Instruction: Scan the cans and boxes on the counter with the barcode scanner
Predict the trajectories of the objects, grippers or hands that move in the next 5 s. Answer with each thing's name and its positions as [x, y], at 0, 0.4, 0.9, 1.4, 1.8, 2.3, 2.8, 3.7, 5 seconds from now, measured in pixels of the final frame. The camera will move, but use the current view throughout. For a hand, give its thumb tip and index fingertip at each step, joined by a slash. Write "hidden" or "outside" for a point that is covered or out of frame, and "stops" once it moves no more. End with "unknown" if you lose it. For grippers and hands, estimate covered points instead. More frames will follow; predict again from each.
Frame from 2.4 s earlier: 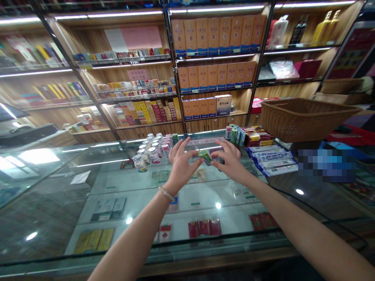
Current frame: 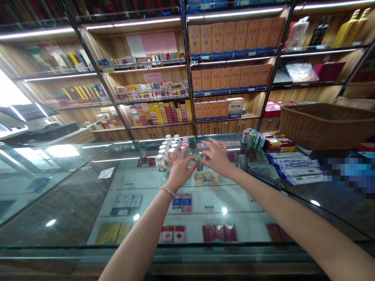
small green mint tin: [199, 162] [194, 156] [192, 146] [193, 145] [193, 145] [192, 146] [193, 145] [191, 142] [191, 142]
left hand: [195, 164]/[195, 163] [191, 163]/[190, 156] [196, 168]/[193, 150] [197, 169]/[192, 152] stops
right hand: [200, 160]/[201, 159] [196, 153]/[196, 153] [194, 143]/[194, 143] [195, 142]/[194, 141] [197, 150]/[195, 142] [196, 148]/[193, 140] [197, 148]/[193, 140] [199, 150]/[198, 136] [243, 159]/[242, 146]

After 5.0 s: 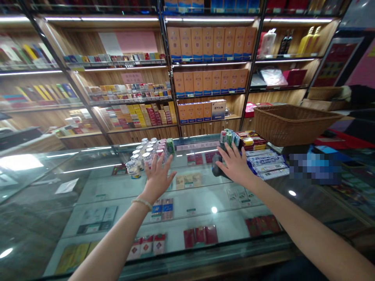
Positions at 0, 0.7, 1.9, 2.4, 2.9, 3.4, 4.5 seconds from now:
small green mint tin: hidden hidden hidden hidden [225, 132] [226, 132] [200, 151]
left hand: [173, 171]/[171, 157] [178, 173]/[180, 161] [216, 140]/[219, 131] [222, 138]/[226, 130] [223, 138]/[230, 131] [225, 136]/[229, 134] [197, 147]/[198, 147]
right hand: [218, 161]/[218, 148] [221, 162]/[221, 150] [225, 156]/[228, 147] [234, 149]/[238, 141] [233, 149]/[237, 142] [233, 149]/[237, 141] [226, 155]/[227, 146]

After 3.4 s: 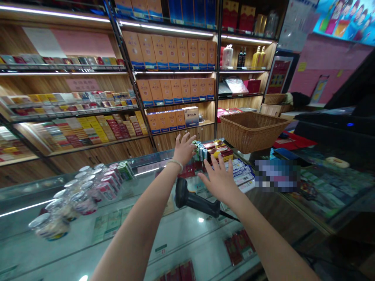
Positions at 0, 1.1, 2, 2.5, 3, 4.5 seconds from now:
small green mint tin: [194, 148] [162, 178] [153, 217] [155, 221] [155, 220] [162, 214]
left hand: [193, 153]/[197, 150] [157, 175]/[159, 174] [149, 215]/[148, 212] [153, 219]/[154, 214] [153, 218]/[154, 213] [155, 226]/[153, 216]
right hand: [199, 172]/[205, 160] [192, 181]/[194, 168] [173, 208]/[175, 185] [172, 213]/[172, 190] [169, 220]/[168, 198] [175, 210]/[174, 206]

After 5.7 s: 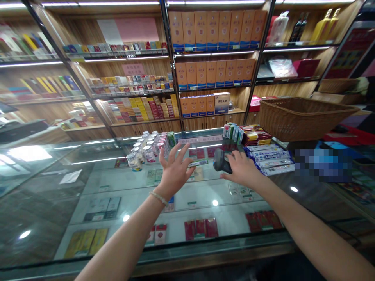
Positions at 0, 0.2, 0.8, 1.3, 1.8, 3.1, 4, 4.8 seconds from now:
small green mint tin: [194, 164] [195, 163] [192, 159] [187, 157] stops
black handheld barcode scanner: [223, 163] [223, 162] [225, 155] [215, 166] [215, 165] [218, 160] [226, 159] [226, 160]
left hand: [194, 168]/[191, 165] [194, 168]/[191, 165] [187, 164]/[185, 162] [183, 161]/[182, 159] stops
right hand: [221, 174]/[227, 158] [222, 172]/[227, 163] [219, 161]/[222, 162] [210, 179]/[214, 178] [212, 178]/[215, 179] [220, 169]/[222, 158] [226, 168]/[228, 159] [226, 169]/[231, 160]

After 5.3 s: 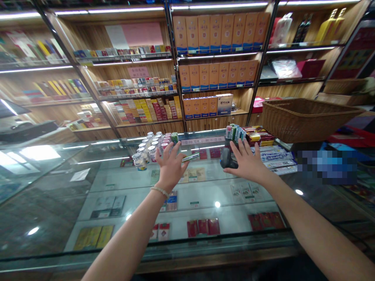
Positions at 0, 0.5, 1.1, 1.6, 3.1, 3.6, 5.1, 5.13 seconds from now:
small green mint tin: [190, 158] [191, 157] [194, 159] [196, 154] [198, 165] [196, 166] [175, 147] [175, 146]
left hand: [187, 161]/[186, 159] [187, 161]/[186, 160] [191, 163]/[190, 161] [193, 160]/[187, 146] [195, 166]/[194, 164] [194, 166]/[192, 164] [172, 160]/[165, 143] [173, 160]/[166, 143]
right hand: [223, 168]/[231, 143] [221, 160]/[222, 143] [201, 161]/[197, 157] [205, 157]/[203, 155] [202, 161]/[201, 161] [199, 161]/[199, 160] [178, 144]/[178, 143] [178, 143]/[178, 143]

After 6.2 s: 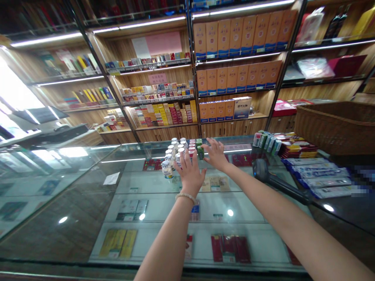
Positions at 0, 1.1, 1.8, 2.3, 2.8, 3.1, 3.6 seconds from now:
left hand: [203, 168]/[195, 151] [204, 168]/[196, 151] [208, 167]/[202, 150] [218, 168]/[214, 149] [225, 170]/[222, 152] [236, 171]/[237, 155] [249, 149]/[248, 135]
right hand: [206, 157]/[202, 147] [203, 155]/[200, 142] [234, 156]/[230, 141] [262, 162]/[258, 147] [268, 163]/[265, 148] [269, 163]/[267, 147] [273, 160]/[271, 145]

